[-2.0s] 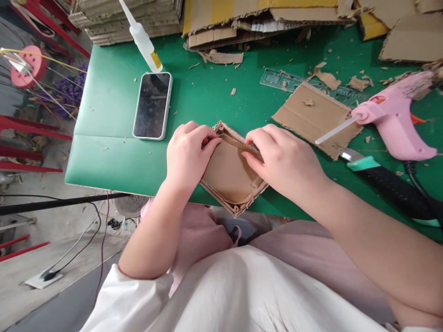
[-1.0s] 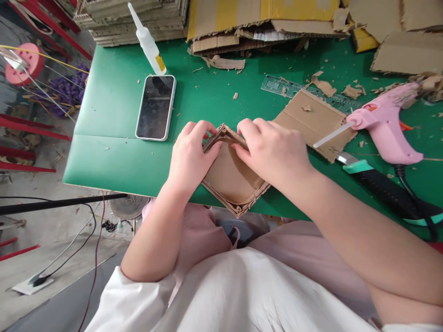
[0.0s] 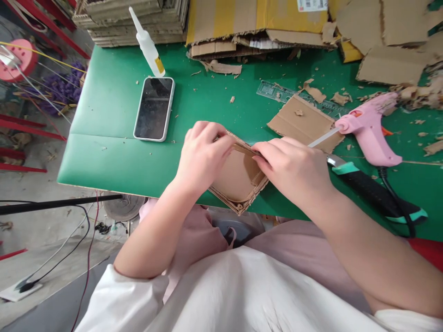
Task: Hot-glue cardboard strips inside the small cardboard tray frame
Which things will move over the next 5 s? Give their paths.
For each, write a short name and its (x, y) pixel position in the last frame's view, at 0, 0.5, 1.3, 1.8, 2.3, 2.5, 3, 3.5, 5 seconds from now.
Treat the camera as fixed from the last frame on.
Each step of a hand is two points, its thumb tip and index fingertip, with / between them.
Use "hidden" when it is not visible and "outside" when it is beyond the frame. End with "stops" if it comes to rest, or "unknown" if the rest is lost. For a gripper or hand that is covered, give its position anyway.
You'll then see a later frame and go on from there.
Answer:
thin cardboard strip: (244, 149) (249, 150) (262, 147) (252, 144) (239, 140) (237, 143) (238, 146) (237, 146) (254, 148)
left hand: (231, 143)/(232, 145) (244, 147)/(239, 149) (260, 143)/(250, 152) (242, 141)/(243, 147) (218, 134)/(220, 136) (216, 136)/(216, 138) (220, 137)/(215, 141) (220, 137)/(214, 142) (251, 148)/(249, 150)
right hand: (263, 154)/(257, 154) (260, 151)/(258, 159) (270, 146)/(265, 153) (269, 145)/(261, 152) (270, 145)/(264, 154) (263, 147)/(261, 156) (261, 150)/(262, 158) (258, 148)/(259, 158) (263, 147)/(256, 153)

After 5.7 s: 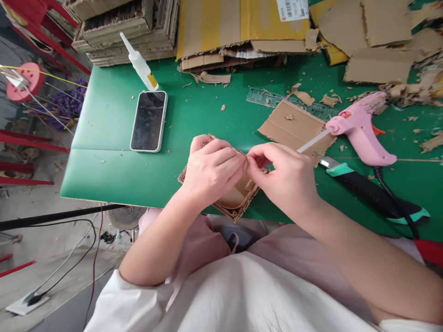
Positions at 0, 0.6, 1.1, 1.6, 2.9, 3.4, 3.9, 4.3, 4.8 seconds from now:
small square cardboard tray: (225, 185) (225, 185) (225, 185) (222, 181) (220, 176) (198, 180) (206, 183) (207, 183) (194, 167)
pink hot glue gun: (358, 123) (358, 123) (358, 123) (358, 123) (358, 123) (355, 119) (340, 165) (298, 158) (315, 147)
thin cardboard strip: (246, 159) (242, 153) (229, 147) (228, 153) (248, 120) stops
left hand: (244, 158)/(239, 167) (238, 150)/(240, 156) (220, 148)/(230, 115) (207, 146)/(216, 121) (199, 154)/(199, 146) (189, 132)/(185, 137) (238, 93)/(234, 82) (205, 138)/(208, 144) (203, 127)/(209, 130)
right hand: (254, 156)/(249, 164) (256, 142)/(253, 144) (232, 143)/(234, 150) (246, 154)/(247, 159) (280, 112)/(276, 110) (346, 139)/(358, 138) (344, 177)/(310, 175) (305, 166)/(277, 174) (330, 141)/(295, 170)

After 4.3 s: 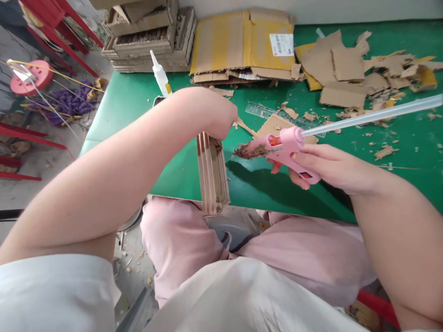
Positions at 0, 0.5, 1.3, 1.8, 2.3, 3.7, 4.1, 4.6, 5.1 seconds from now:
small square cardboard tray: (213, 172) (201, 161) (203, 164) stops
pink hot glue gun: (284, 151) (297, 148) (293, 161) (296, 160) (297, 161) (362, 207) (366, 204) (384, 186) (332, 198)
left hand: (213, 136)/(215, 141) (211, 128)/(215, 131) (239, 159)/(234, 159) (242, 151)/(237, 160) (240, 143)/(235, 148) (240, 189)/(249, 171) (279, 178)/(281, 184) (245, 188)/(267, 173) (216, 168)/(222, 161)
right hand: (287, 153)/(269, 165) (306, 142)/(283, 166) (297, 164)/(280, 171) (300, 164)/(282, 171) (300, 165)/(282, 172) (382, 219)/(337, 218) (386, 214)/(333, 213) (415, 198)/(354, 192) unknown

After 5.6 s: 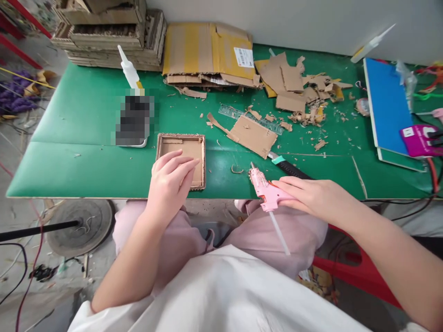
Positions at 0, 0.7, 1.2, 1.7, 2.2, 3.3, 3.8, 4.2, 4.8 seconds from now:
small square cardboard tray: (181, 161) (181, 161) (181, 161) (181, 161) (181, 161) (181, 161) (181, 161) (181, 161) (176, 139)
pink hot glue gun: (267, 191) (274, 204) (274, 205) (286, 209) (348, 170) (260, 150) (268, 140) (265, 137) (265, 163)
left hand: (193, 169)/(200, 164) (229, 212)/(236, 208) (251, 190)/(259, 184) (250, 187)/(257, 183) (166, 164)/(156, 148) (206, 154)/(213, 153) (113, 161)/(115, 162) (162, 164)/(153, 156) (169, 137)/(167, 126)
right hand: (281, 196)/(274, 184) (300, 208)/(276, 203) (287, 214)/(266, 202) (300, 214)/(287, 211) (357, 184)/(314, 181) (266, 157)/(248, 174) (266, 149)/(255, 159) (254, 147)/(250, 153) (255, 173)/(247, 181)

